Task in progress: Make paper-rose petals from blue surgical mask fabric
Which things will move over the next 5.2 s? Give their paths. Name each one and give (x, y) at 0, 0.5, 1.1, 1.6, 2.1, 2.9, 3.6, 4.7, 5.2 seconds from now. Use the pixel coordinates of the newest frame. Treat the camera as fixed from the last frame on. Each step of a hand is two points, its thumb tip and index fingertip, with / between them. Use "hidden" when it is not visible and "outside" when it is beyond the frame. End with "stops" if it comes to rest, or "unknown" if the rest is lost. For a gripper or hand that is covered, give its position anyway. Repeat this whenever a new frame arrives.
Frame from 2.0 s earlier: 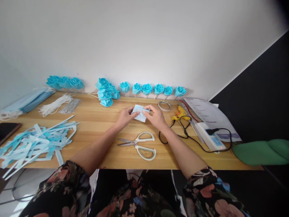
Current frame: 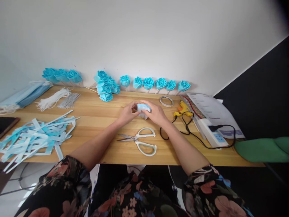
left hand: (141, 112)/(140, 106) (140, 111)/(139, 110) (139, 112)/(138, 109) (131, 98)/(133, 101) (140, 104)/(140, 100) (141, 108)/(139, 99) (139, 111)/(138, 108) (139, 107)/(139, 106) (139, 111)/(141, 99)
right hand: (144, 110)/(140, 101) (143, 111)/(141, 99) (143, 112)/(143, 108) (148, 108)/(142, 103) (146, 104)/(145, 95) (143, 108)/(142, 104) (143, 110)/(143, 97) (143, 109)/(141, 106) (142, 109)/(140, 107)

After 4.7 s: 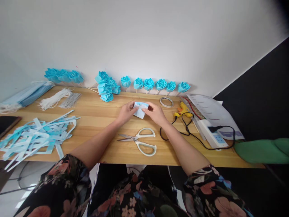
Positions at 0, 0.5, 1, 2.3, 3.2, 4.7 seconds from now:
left hand: (140, 107)/(139, 107) (140, 111)/(141, 100) (142, 109)/(141, 106) (139, 104)/(141, 105) (138, 102)/(138, 105) (136, 105)/(133, 111)
right hand: (143, 109)/(142, 106) (142, 109)/(141, 107) (148, 104)/(147, 105) (149, 102)/(147, 103) (147, 103)/(146, 105) (144, 107)/(145, 113)

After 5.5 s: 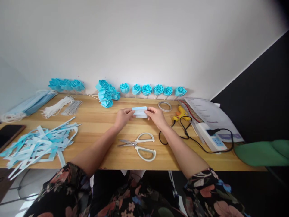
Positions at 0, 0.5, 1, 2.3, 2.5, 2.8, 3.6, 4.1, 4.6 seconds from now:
folded light-blue mask fabric piece: (140, 112) (141, 112) (140, 111) (139, 111) (139, 111) (138, 114) (147, 116) (144, 115) (142, 114)
left hand: (135, 111)/(136, 111) (137, 112)/(138, 113) (138, 110)/(136, 112) (136, 107)/(134, 110) (135, 106)/(134, 110) (135, 107)/(132, 113) (129, 105)/(131, 107) (141, 114)/(143, 110) (141, 113)/(142, 111)
right hand: (145, 111)/(144, 111) (145, 110)/(145, 110) (144, 109)/(145, 111) (145, 109)/(143, 110) (144, 110)/(142, 108) (143, 111)/(146, 116) (146, 113)/(146, 111) (145, 112)/(145, 111) (145, 117)/(146, 116)

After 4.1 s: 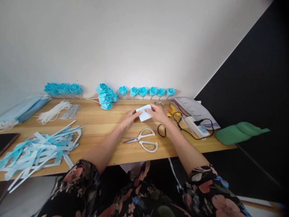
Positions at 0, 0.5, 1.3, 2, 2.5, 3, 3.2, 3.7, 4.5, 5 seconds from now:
left hand: (142, 111)/(142, 109) (142, 111)/(141, 110) (145, 117)/(142, 115) (144, 116)/(142, 111) (141, 118)/(138, 104) (141, 118)/(140, 108) (141, 115)/(140, 115) (141, 117)/(139, 113) (142, 117)/(139, 114) (141, 116)/(139, 117)
right hand: (146, 110)/(145, 109) (145, 115)/(146, 114) (150, 116)/(151, 107) (146, 119)/(143, 116) (143, 119)/(142, 115) (144, 117)/(145, 118) (145, 116)/(144, 116) (144, 118)/(144, 117) stops

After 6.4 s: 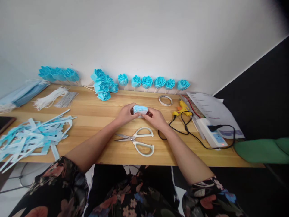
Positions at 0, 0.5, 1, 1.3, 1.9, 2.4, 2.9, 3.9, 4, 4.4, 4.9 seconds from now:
left hand: (141, 114)/(138, 110) (140, 114)/(139, 109) (140, 113)/(138, 112) (140, 114)/(139, 111) (140, 112)/(138, 112) (140, 113)/(137, 113) (143, 113)/(140, 111) (128, 101)/(128, 100) (131, 96)/(132, 97) (142, 109)/(142, 100) (137, 113)/(137, 103)
right hand: (143, 115)/(144, 115) (143, 115)/(143, 114) (144, 115)/(144, 115) (143, 115)/(144, 115) (144, 114)/(146, 116) (144, 114)/(145, 115) (148, 108)/(147, 109) (149, 108)/(148, 108) (146, 111)/(145, 110) (145, 111)/(145, 105) (144, 115)/(144, 105)

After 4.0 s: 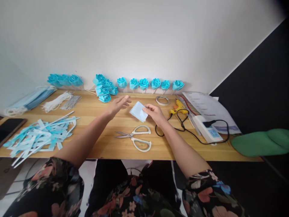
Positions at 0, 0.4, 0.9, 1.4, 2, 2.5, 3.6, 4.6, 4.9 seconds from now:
coil of silver wire: (162, 100) (162, 100) (162, 100) (162, 100) (162, 100) (162, 100) (162, 99) (157, 103) (158, 104)
left hand: (128, 96)/(130, 98) (139, 107)/(139, 100) (135, 112)/(135, 103) (139, 116)/(142, 117) (139, 118)/(141, 119) (134, 116)/(140, 119) stops
right hand: (143, 109)/(142, 109) (142, 109)/(142, 104) (142, 114)/(141, 105) (143, 114)/(141, 105) (143, 112)/(142, 111) (143, 113)/(143, 111) (160, 103)/(159, 104) (163, 102)/(161, 102) (164, 105)/(162, 107)

